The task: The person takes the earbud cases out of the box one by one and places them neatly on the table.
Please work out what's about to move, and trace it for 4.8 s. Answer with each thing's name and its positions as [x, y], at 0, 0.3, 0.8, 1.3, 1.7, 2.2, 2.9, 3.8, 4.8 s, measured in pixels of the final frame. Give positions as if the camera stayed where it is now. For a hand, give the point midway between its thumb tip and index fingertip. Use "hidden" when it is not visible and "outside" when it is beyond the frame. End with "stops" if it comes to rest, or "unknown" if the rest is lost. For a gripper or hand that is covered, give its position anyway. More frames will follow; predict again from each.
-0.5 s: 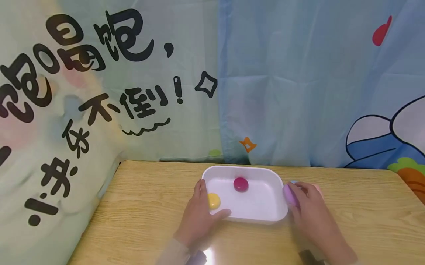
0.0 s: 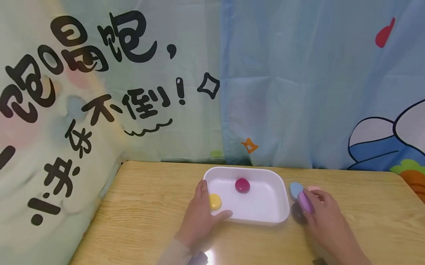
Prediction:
purple earbud case: [305, 202] [309, 204] [317, 210] [318, 212] stops
right hand: [311, 195] [315, 196] [322, 199] [323, 203] [322, 202] [309, 194] [276, 187] [246, 188] [229, 193]

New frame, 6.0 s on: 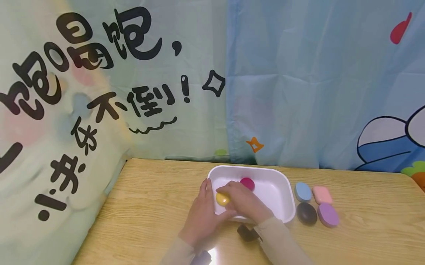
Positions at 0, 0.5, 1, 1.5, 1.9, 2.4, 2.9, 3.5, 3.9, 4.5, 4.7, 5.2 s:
yellow round earbud case: [223, 198] [228, 197] [234, 194] [240, 194] [243, 193] [251, 196] [264, 198] [284, 212] [298, 221] [305, 234] [305, 237] [306, 238]
right hand: [235, 193] [239, 192] [247, 189] [251, 188] [254, 188] [261, 191] [272, 194] [292, 207] [304, 216] [308, 224] [307, 227] [309, 230]

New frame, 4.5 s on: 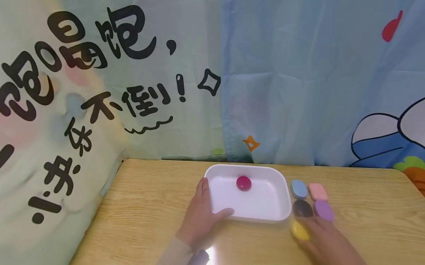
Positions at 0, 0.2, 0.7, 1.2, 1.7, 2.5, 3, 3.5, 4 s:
right hand: [304, 221] [303, 224] [305, 227] [302, 215] [286, 200] [265, 187] [258, 183] [252, 183] [253, 184]

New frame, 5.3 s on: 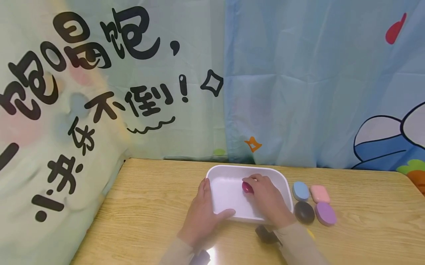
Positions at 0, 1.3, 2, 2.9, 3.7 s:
magenta round earbud case: [248, 187] [273, 193] [302, 208] [326, 234] hidden
right hand: [258, 183] [280, 190] [305, 205] [325, 228] unknown

